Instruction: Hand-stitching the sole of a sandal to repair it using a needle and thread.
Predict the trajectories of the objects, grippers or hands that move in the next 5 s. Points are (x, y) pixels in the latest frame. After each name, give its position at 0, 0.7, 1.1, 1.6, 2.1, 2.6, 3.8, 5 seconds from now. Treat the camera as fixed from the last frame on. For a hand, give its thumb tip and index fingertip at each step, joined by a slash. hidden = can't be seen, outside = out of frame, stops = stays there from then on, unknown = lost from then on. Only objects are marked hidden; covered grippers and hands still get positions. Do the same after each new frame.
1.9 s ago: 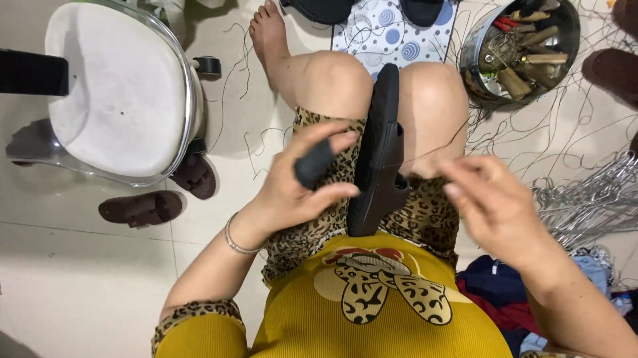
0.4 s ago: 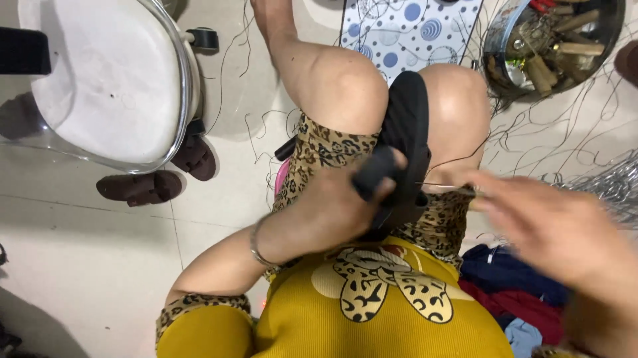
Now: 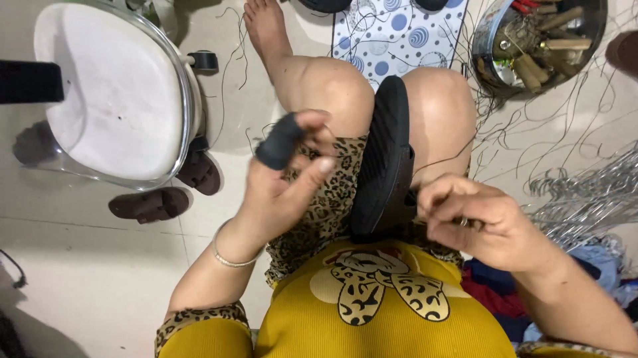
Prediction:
stitching awl: (465, 222) (463, 222) (462, 222) (515, 191) (439, 188) (414, 182) (472, 214) (448, 203)
dark sewing thread: (439, 161) (434, 179) (458, 146) (436, 181) (464, 155) (464, 150) hidden (421, 193)
left hand: (328, 160)/(325, 127) (359, 233)/(384, 221) (312, 22)/(352, 27) (248, 80)/(240, 51) (379, 206)/(389, 117) (364, 170)/(356, 146) (422, 247)/(400, 249) (413, 234)/(400, 238)
right hand: (428, 233)/(427, 235) outside (439, 223)/(429, 229) (494, 174)/(479, 160) (443, 198)/(409, 182) (404, 195)/(406, 171) (437, 220)/(435, 224) (413, 203)/(424, 172)

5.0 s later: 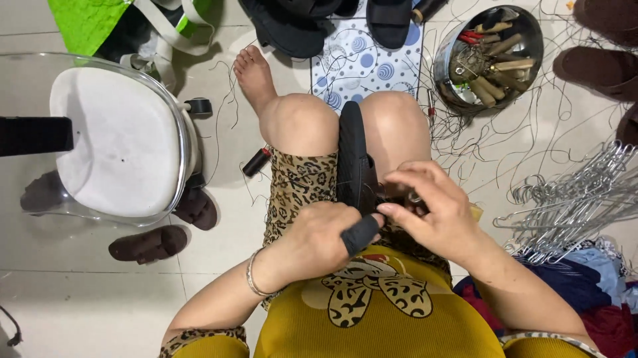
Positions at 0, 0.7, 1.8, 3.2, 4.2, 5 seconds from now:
black-soled slide sandal: (355, 169) (357, 179) (358, 171) (353, 154) (353, 163) (350, 159)
stitching awl: (411, 202) (391, 200) (412, 180) (407, 202) (400, 190) (369, 180)
dark sewing thread: (384, 194) hidden hidden (412, 174) (397, 136) (397, 136)
left hand: (376, 227)/(367, 233) (367, 224)/(359, 213) (357, 205)/(352, 223) (359, 163)/(369, 151) (350, 197)/(345, 120) (358, 192)/(347, 122)
right hand: (382, 206)/(386, 177) (372, 213)/(378, 177) (387, 179)/(376, 184) (392, 205)/(388, 200) (405, 199)/(382, 176) (368, 187)/(369, 185)

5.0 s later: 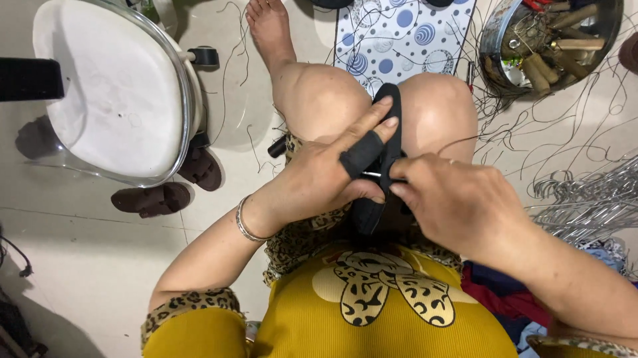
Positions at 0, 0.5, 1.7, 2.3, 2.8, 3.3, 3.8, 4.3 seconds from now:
stitching awl: (397, 179) (431, 184) (420, 184) (524, 215) (473, 218) (465, 219) (457, 221) (492, 194)
dark sewing thread: (454, 142) (453, 149) (457, 151) (439, 194) (411, 196) (440, 174) (466, 161) (439, 167)
left hand: (386, 198)/(389, 120) (388, 198)/(386, 186) (358, 213)/(365, 196) (339, 158)/(338, 147) (414, 250)/(403, 257) (356, 228)/(364, 235) outside (306, 90)/(294, 52)
right hand: (396, 188)/(396, 183) (450, 210)/(432, 175) (414, 197)/(420, 169) (508, 232)/(492, 172) (445, 220)/(424, 210) outside (435, 221)/(416, 216) (474, 186)/(455, 148)

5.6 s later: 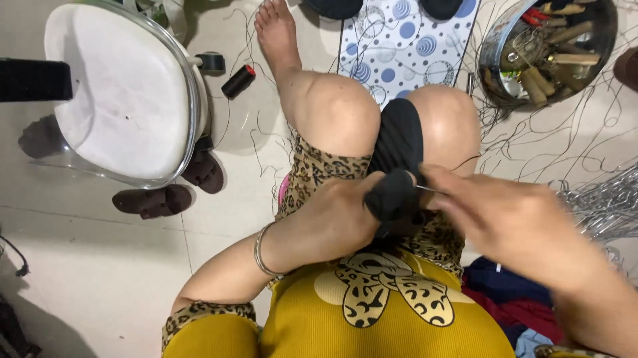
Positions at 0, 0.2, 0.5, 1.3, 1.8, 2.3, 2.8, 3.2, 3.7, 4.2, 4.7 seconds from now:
black-soled slide sandal: (399, 164) (391, 171) (391, 171) (391, 171) (391, 171) (391, 171) (392, 167) (390, 167) (395, 164) (400, 166) (389, 177)
stitching awl: (441, 194) (565, 221) (500, 270) (617, 131) (472, 220) (550, 149) (444, 185) (408, 177) (428, 179) (423, 180) (473, 201)
dark sewing thread: (461, 164) (447, 193) (455, 173) (443, 169) (438, 186) (448, 166) (453, 132) (453, 132) (448, 124) (455, 128) (449, 145)
left hand: (382, 205)/(388, 196) (359, 186)/(356, 180) (314, 158)/(313, 137) (370, 202)/(322, 212) (392, 74)/(404, 41) (236, 54)/(225, 64) (386, 201)/(399, 118) (393, 199)/(397, 116) (376, 199)/(370, 196) (383, 191)/(397, 180) (311, 81)/(296, 76)
right hand: (442, 210)/(428, 174) (547, 237)/(532, 178) (460, 289)/(467, 297) (592, 91)/(596, 105) (431, 213)/(429, 202) (543, 145)/(554, 104) (453, 196)/(418, 174) (416, 182)/(429, 194) (423, 186)/(426, 159) (419, 190)/(424, 166) (438, 208)/(432, 207)

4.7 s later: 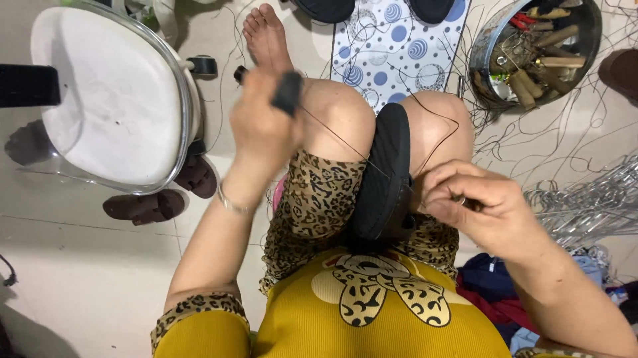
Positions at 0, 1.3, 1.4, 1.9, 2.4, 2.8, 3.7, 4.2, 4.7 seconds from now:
stitching awl: (463, 202) hidden hidden (478, 224) (472, 192) (441, 189) (410, 174) (424, 180) (424, 179)
dark sewing thread: (439, 147) (446, 173) (439, 181) (432, 209) (423, 179) (438, 146) (421, 122) (427, 128) (440, 127)
left hand: (302, 85)/(286, 80) (41, 155)/(55, 160) (134, 153)/(122, 133) (384, 203)/(404, 183) (296, 96)/(320, 120) (362, 187)/(361, 121) (389, 201)/(390, 125) (347, 232)/(366, 218) (393, 225)/(396, 217)
right hand: (430, 209)/(423, 208) (564, 117)/(561, 113) (554, 131)/(558, 114) (444, 222)/(437, 214) (469, 161)/(460, 176) (455, 202)/(432, 175) (416, 178)/(415, 165) (429, 195)/(416, 162) (439, 188)/(403, 155)

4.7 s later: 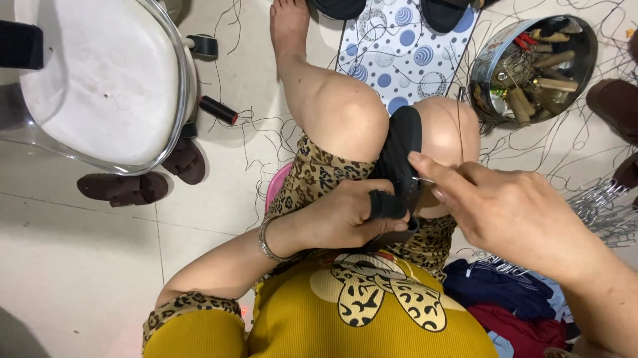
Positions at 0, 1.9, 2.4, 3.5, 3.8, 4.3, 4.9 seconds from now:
stitching awl: (437, 184) hidden (473, 216) (460, 199) (412, 181) (430, 192) (498, 235)
dark sewing thread: (460, 134) (464, 180) (395, 115) (463, 149) (463, 149) (467, 146) (471, 166)
left hand: (403, 227)/(406, 219) (381, 213)/(387, 215) outside (399, 209)/(419, 126) (401, 208)/(412, 126) (383, 193)/(389, 180) (369, 179)/(375, 153)

